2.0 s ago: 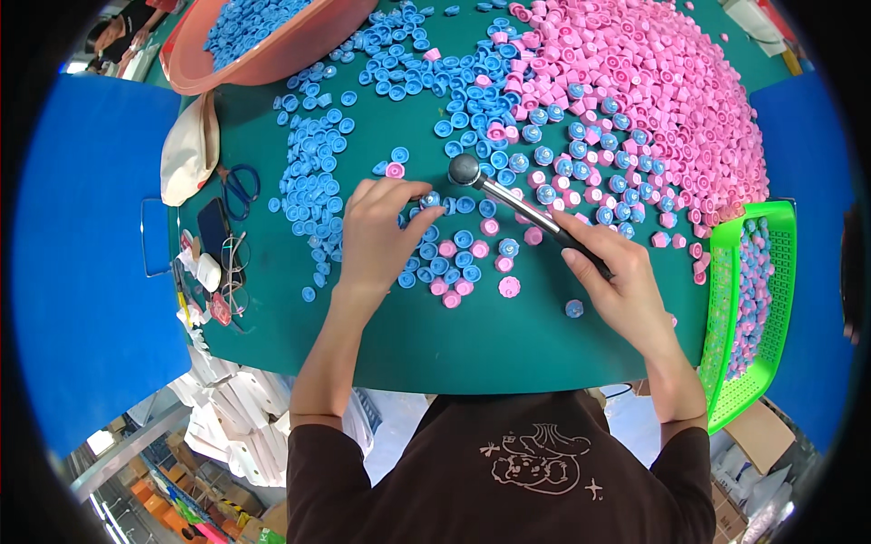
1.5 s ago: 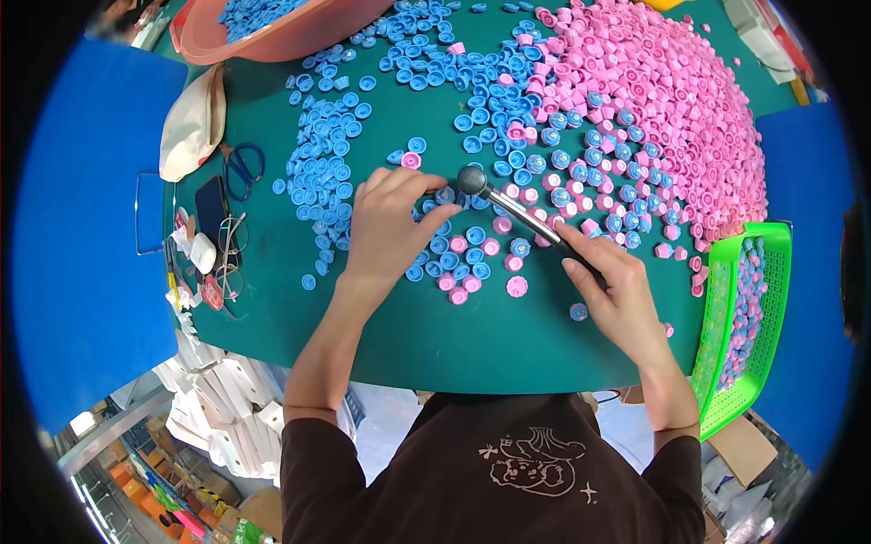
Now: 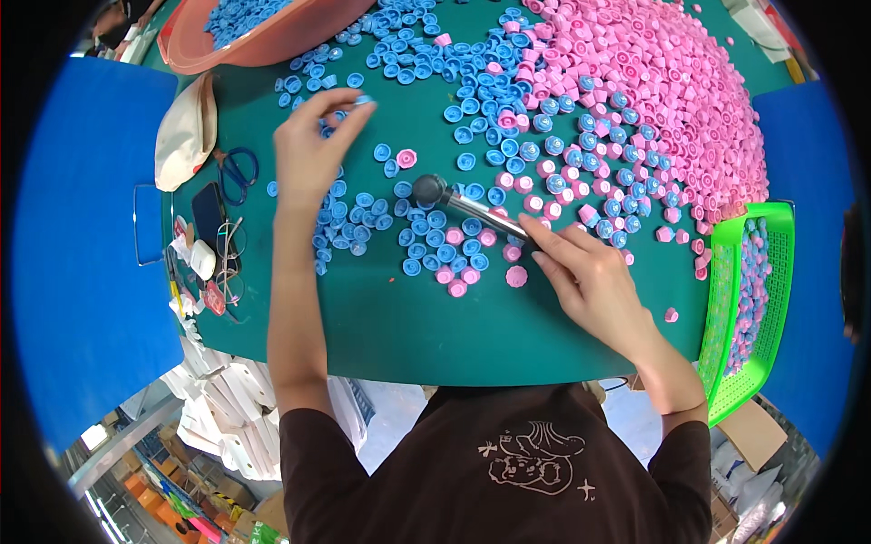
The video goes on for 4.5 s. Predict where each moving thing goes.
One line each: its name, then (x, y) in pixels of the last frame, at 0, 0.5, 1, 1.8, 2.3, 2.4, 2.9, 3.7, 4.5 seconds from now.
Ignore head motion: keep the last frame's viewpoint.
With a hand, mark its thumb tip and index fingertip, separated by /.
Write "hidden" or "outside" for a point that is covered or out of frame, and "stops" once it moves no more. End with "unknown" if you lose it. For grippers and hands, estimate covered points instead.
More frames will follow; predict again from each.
small mallet with black grip: (501, 223) (521, 183) (469, 176) (580, 163) (573, 132) (574, 133) (589, 127) (564, 133) (606, 138)
blue plastic cap: (363, 101) (409, 158) stops
blue plastic cap: (391, 169) (391, 169) (391, 169) (389, 162) (405, 149) (418, 146) (475, 143) (477, 129) (465, 107)
left hand: (367, 112)/(357, 96) (410, 169)/(405, 152) (358, 156)/(348, 138) (384, 169)/(383, 155) (404, 167)/(397, 149) (414, 161)/(408, 143) (466, 154)/(466, 130) (468, 151)/(469, 126) (456, 121)/(449, 102)
right hand: (549, 262)/(531, 219) (554, 230)/(550, 188) (523, 221)/(496, 177) (609, 207)/(601, 165) (603, 176)/(593, 134) (602, 178)/(593, 136) (612, 180)/(603, 139) (590, 178)/(579, 136) (633, 186)/(624, 145)

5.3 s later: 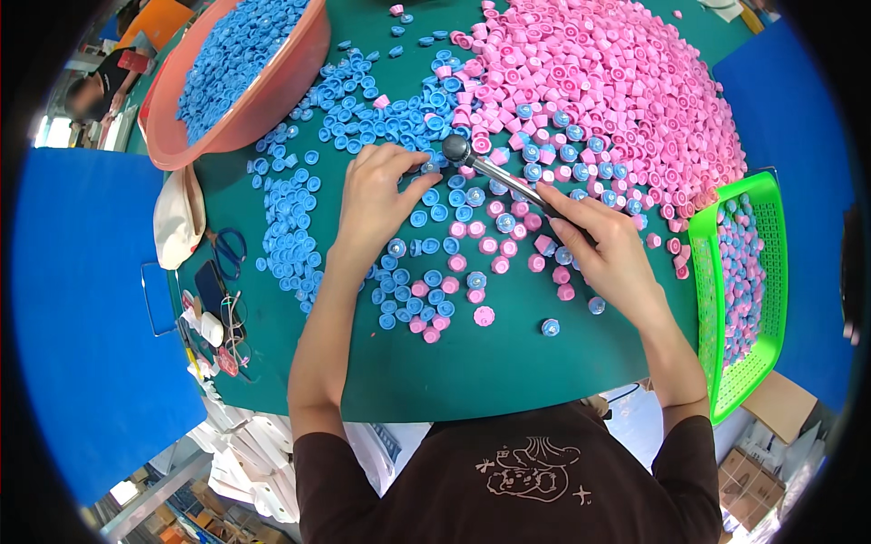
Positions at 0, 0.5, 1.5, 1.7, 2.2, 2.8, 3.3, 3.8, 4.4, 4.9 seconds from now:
small mallet with black grip: (523, 189) (483, 162) (603, 156) (611, 161) (588, 155) (582, 172) (573, 171) (575, 170) (565, 165) (593, 149)
blue plastic cap: hidden (288, 400) (300, 375) (302, 371) (294, 332) (484, 140) (488, 139) (486, 140) hidden hidden
left hand: (431, 179)/(422, 161) (234, 338)/(226, 330) (306, 362)/(300, 358) (297, 366)/(292, 365) (304, 332)/(292, 321) (480, 151)/(467, 136) (477, 154)/(464, 136) (482, 150)/(469, 129) (449, 127)/(438, 111) (464, 143)/(459, 133)
right hand: (562, 227)/(544, 186) (540, 210)/(522, 169) (618, 218)/(612, 180) (622, 221)/(616, 182) (605, 214)/(605, 177) (601, 221)/(600, 183) (594, 221)/(592, 182) (596, 221)/(595, 182) (595, 225)/(588, 185) (612, 209)/(611, 168)

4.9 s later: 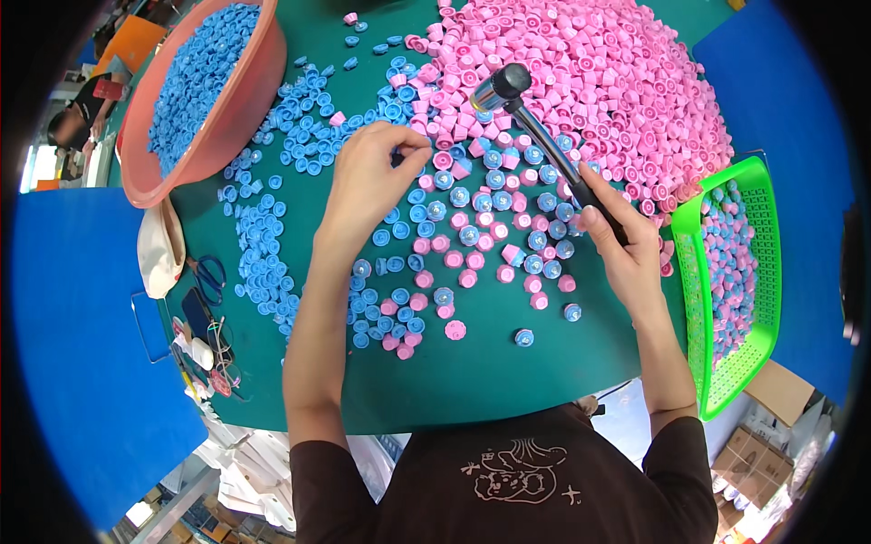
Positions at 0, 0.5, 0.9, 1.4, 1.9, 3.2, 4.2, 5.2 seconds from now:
small mallet with black grip: (555, 154) (600, 283) (548, 364) (558, 362) stops
handful of pink and blue caps: hidden hidden hidden hidden hidden (510, 265) (475, 241) (412, 304)
handful of pink and blue caps: hidden hidden hidden (597, 248) (554, 217) (534, 252) (726, 280) hidden
left hand: (423, 154)/(418, 144) (390, 201)/(385, 190) (415, 320)/(412, 311) (527, 322)/(530, 309) (524, 247)/(533, 225) (523, 287)/(522, 243) (483, 243)/(483, 214) (412, 292)/(416, 283)
right hand: (583, 213)/(580, 169) (609, 326)/(618, 289) (572, 366)/(571, 347) (585, 257)/(580, 236) (545, 225)/(551, 196) (527, 263)/(540, 243) (707, 260)/(722, 241) (735, 264)/(748, 246)

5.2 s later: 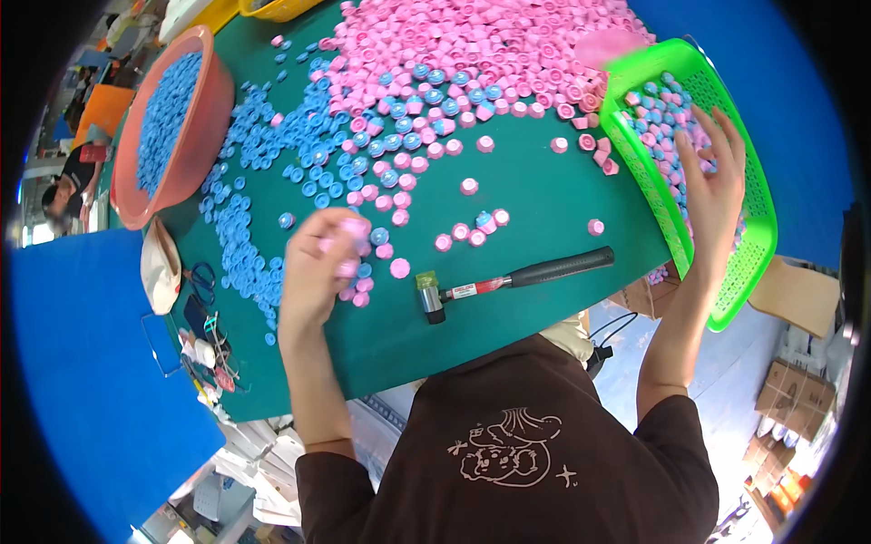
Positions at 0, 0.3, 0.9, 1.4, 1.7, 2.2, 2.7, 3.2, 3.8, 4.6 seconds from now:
handful of pink and blue caps: (346, 245) (283, 256) (724, 195) hidden hidden hidden hidden hidden hidden hidden
handful of pink and blue caps: hidden hidden hidden hidden hidden hidden hidden hidden (357, 117) (366, 80)
handful of pink and blue caps: hidden hidden hidden hidden hidden hidden hidden hidden (529, 89) (502, 86)
left hand: (341, 232)/(347, 226) (253, 227)/(284, 216) (726, 201)/(714, 181) (426, 141)/(408, 105) (409, 130)/(402, 103) (406, 124)/(393, 95) (396, 117)/(401, 93) (396, 131)/(394, 111) (346, 80)/(373, 73) (396, 72)/(391, 71)
right hand: (677, 133)/(684, 110) (505, 232)/(482, 218) (725, 232)/(732, 216) (493, 134)/(487, 117) (461, 112)/(454, 92) (444, 113)/(438, 92) (455, 119)/(449, 102) (625, 137)/(624, 112) (501, 85)/(507, 87) (480, 80)/(482, 84)

